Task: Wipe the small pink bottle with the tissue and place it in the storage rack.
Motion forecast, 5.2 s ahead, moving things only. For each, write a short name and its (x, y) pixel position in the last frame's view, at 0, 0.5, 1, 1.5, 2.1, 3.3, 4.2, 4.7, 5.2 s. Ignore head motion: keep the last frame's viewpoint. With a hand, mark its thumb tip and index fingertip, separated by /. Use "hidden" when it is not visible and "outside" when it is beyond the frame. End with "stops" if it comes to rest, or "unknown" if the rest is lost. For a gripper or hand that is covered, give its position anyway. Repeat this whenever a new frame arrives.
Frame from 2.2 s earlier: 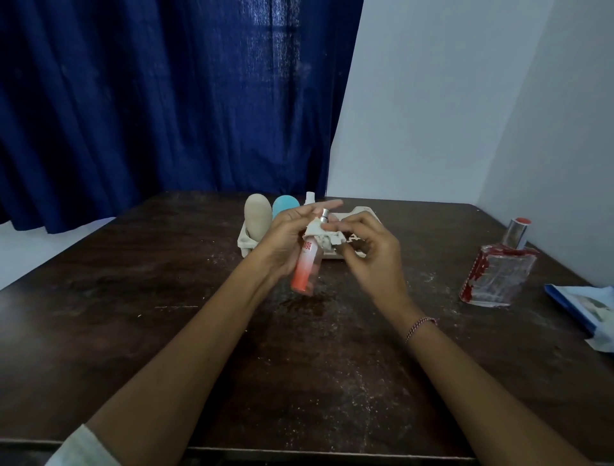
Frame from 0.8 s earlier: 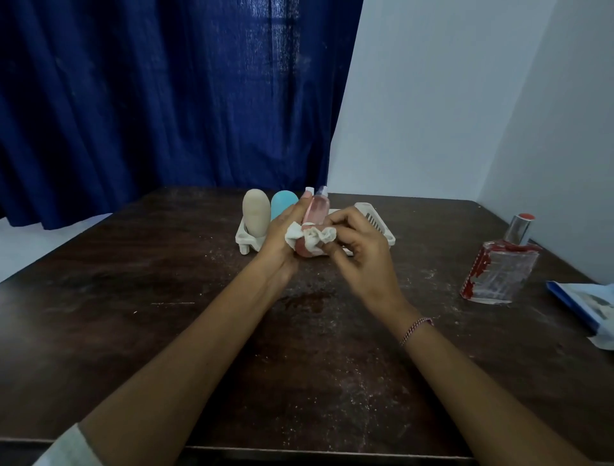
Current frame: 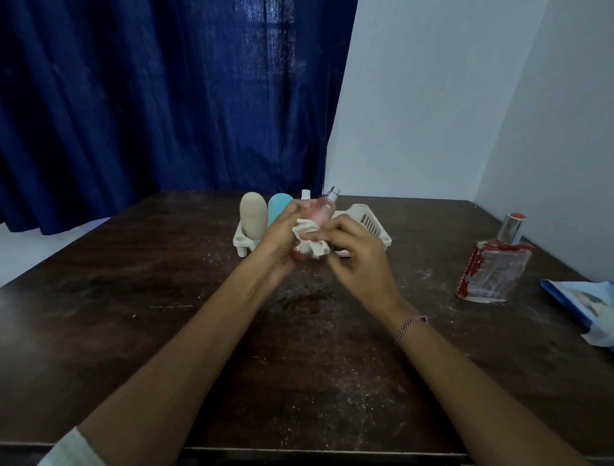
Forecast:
small pink spray bottle with silver nozzle: (317, 217) (315, 217) (307, 237) (317, 235) (319, 241) (297, 213) (295, 214) (298, 208) (302, 211)
crumpled white tissue: (310, 239) (302, 239) (337, 220) (349, 228) (351, 227) (316, 243) (317, 243) (321, 295) (324, 282)
left hand: (314, 203)/(318, 208) (318, 210)/(319, 209) (320, 210)/(325, 216) (338, 237)/(326, 222) (327, 245)/(322, 223) (284, 187)/(302, 193) (283, 188)/(300, 197) (294, 182)/(296, 192) (308, 187)/(300, 187)
right hand: (319, 244)/(307, 227) (313, 247)/(298, 224) (354, 231)/(336, 204) (344, 235)/(339, 231) (345, 238)/(342, 229) (318, 244)/(315, 227) (319, 242)/(315, 230) (320, 299)/(300, 264) (323, 285)/(318, 248)

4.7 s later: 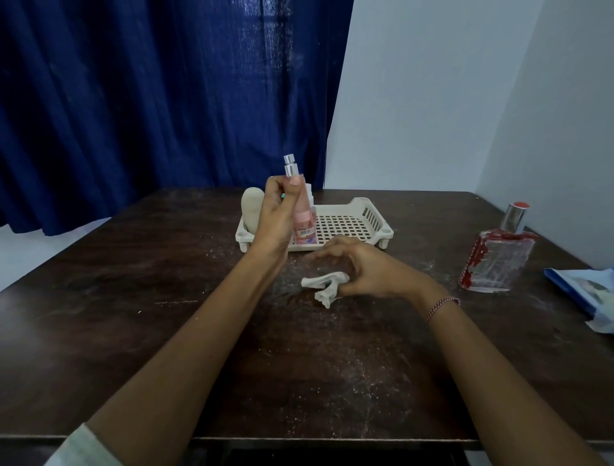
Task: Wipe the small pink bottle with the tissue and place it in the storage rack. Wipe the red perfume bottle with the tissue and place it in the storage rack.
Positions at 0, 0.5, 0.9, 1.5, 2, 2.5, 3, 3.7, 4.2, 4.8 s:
small pink spray bottle with silver nozzle: (301, 200) (305, 202) (310, 201) (338, 212) (332, 212) (325, 215) (331, 211) stops
crumpled white tissue: (326, 286) (329, 273) (323, 285) stops
red square glass perfume bottle: (498, 258) (498, 258) (498, 258) (498, 258) (498, 258) (498, 258) (498, 258) (498, 258) (484, 249) (334, 222)
left hand: (297, 174)/(299, 184) (310, 178)/(303, 179) (315, 181)/(302, 176) (328, 201)/(328, 207) (334, 223)/(327, 214) (338, 231)/(334, 234) (334, 230)/(330, 222) (488, 238)/(469, 204) (489, 241)/(475, 213) (338, 210)/(328, 187)
right hand: (325, 290)/(304, 256) (328, 276)/(322, 240) (335, 253)/(323, 238) (335, 225)/(344, 209) (338, 227)/(346, 199) (337, 233)/(334, 215) (345, 230)/(342, 215) (555, 221)/(551, 200) (497, 249)/(502, 229) (345, 218)/(351, 198)

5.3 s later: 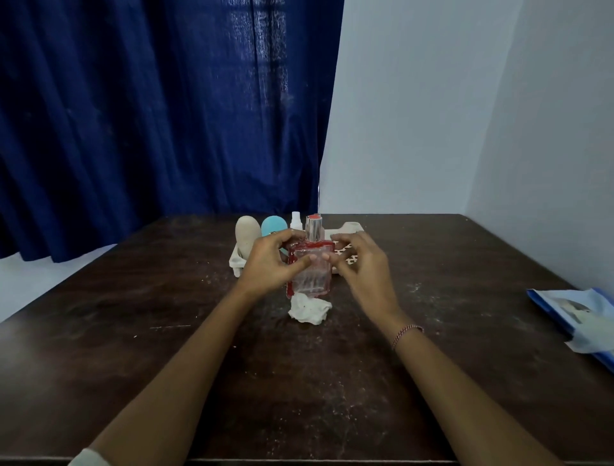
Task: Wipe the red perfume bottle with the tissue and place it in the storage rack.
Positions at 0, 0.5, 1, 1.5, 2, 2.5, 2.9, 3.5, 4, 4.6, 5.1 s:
crumpled white tissue: (309, 308) (310, 311) (319, 308) (317, 271) (329, 256) (334, 258) (316, 259) (309, 260) (309, 271) (302, 275) (312, 263)
red square glass perfume bottle: (312, 265) (306, 268) (306, 269) (305, 272) (311, 276) (312, 276) (314, 279) (312, 279) (310, 279) stops
left hand: (317, 254)/(311, 236) (310, 253)/(303, 212) (306, 232)/(313, 210) (304, 232)/(311, 212) (308, 234)/(314, 212) (310, 234)/(316, 212) (313, 235)/(316, 211) (307, 232)/(311, 210) (306, 230)/(310, 211) (306, 223)/(310, 212) (304, 224)/(311, 213)
right hand: (324, 250)/(331, 234) (306, 317)/(301, 298) (317, 311)/(312, 301) (320, 279)/(315, 259) (331, 252)/(327, 237) (336, 251)/(329, 240) (323, 259)/(310, 246) (316, 260)/(305, 245) (310, 270)/(302, 260) (305, 276)/(298, 262) (313, 257)/(310, 245)

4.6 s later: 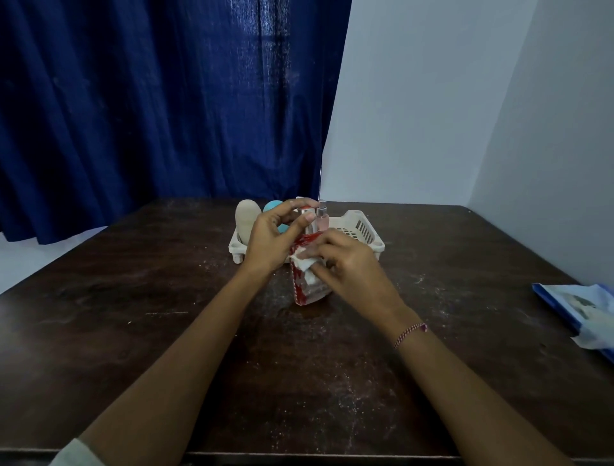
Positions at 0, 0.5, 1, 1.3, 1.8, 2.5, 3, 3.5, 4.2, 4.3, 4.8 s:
crumpled white tissue: (306, 265) (318, 253) (322, 250) (328, 249) (331, 248) (329, 251) (330, 251) (333, 253) (320, 257) (314, 270) (324, 275)
left hand: (312, 211)/(316, 199) (310, 211)/(318, 199) (314, 212)/(320, 195) (315, 214)/(321, 198) (315, 214)/(323, 197) (312, 210)/(321, 196) (310, 210)/(318, 197) (313, 211)/(323, 199) (305, 207)/(318, 209) (300, 205)/(316, 212) (289, 205)/(304, 214)
right hand: (309, 266)/(302, 252) (318, 246)/(315, 234) (323, 244)/(318, 229) (329, 243)/(322, 236) (332, 246)/(326, 234) (332, 245)/(325, 233) (332, 244)/(326, 235) (337, 249)/(335, 243) (325, 256)/(320, 245) (318, 268)/(311, 258) (325, 271)/(317, 262)

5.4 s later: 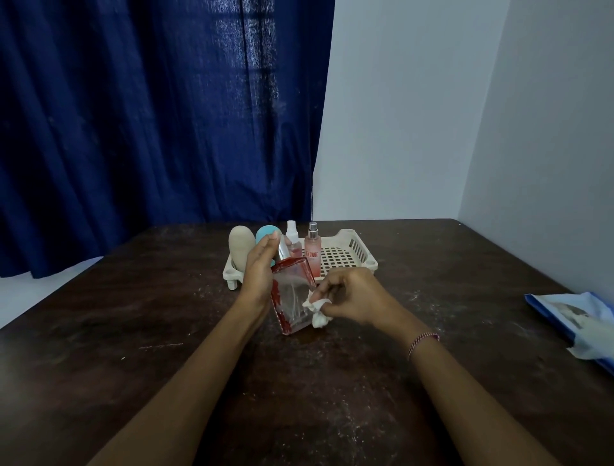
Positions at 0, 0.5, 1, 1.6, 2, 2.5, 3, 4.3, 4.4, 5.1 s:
crumpled white tissue: (318, 310) (317, 325) (319, 319) (305, 309) (294, 333) (302, 272) (298, 277) (296, 281) (294, 284) (294, 317)
left hand: (277, 231)/(282, 235) (277, 234)/(285, 235) (277, 232)/(284, 234) (280, 230)/(293, 234) (281, 230)/(293, 237) (308, 231)/(309, 238) (305, 234)/(298, 243) (305, 227)/(302, 251) (304, 226)/(302, 253) (291, 224)/(289, 258)
right hand: (319, 309)/(312, 297) (314, 322)/(307, 312) (317, 315)/(308, 306) (306, 305)/(297, 295) (294, 326)/(280, 318) (308, 271)/(299, 253) (304, 282)/(296, 258) (298, 278)/(290, 260) (299, 285)/(290, 271) (299, 312)/(290, 297)

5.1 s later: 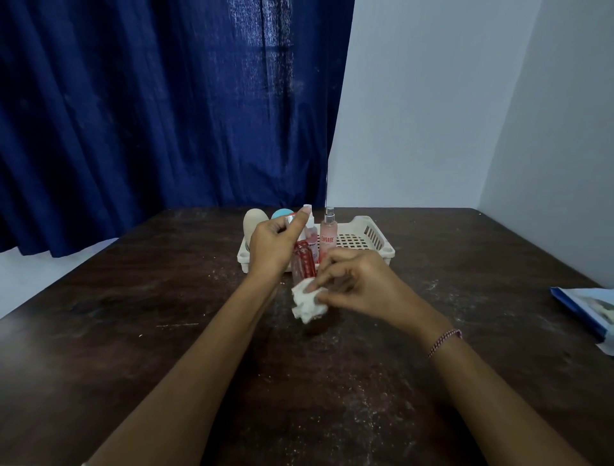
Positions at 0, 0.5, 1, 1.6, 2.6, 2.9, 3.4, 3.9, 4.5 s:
crumpled white tissue: (308, 301) (322, 259) (317, 313) (314, 282) (315, 275) (320, 258) (319, 260) (319, 262) (315, 269)
red square glass perfume bottle: (305, 274) (316, 278) (313, 269) (310, 269) (303, 243) (304, 241) (307, 249) (313, 253) (307, 248)
left hand: (307, 206)/(303, 241) (336, 216)/(329, 237) (333, 220)/(337, 235) (334, 231)/(332, 233) (311, 194)/(318, 223) (310, 208)/(322, 223) (308, 210)/(319, 227) (314, 212)/(324, 227) (311, 208)/(329, 228)
right hand: (313, 296)/(304, 280) (329, 252)/(323, 239) (320, 304)/(310, 289) (321, 276)/(313, 259) (317, 270)/(314, 248) (324, 254)/(320, 226) (317, 258)/(324, 239) (317, 260)/(327, 236) (308, 268)/(322, 243)

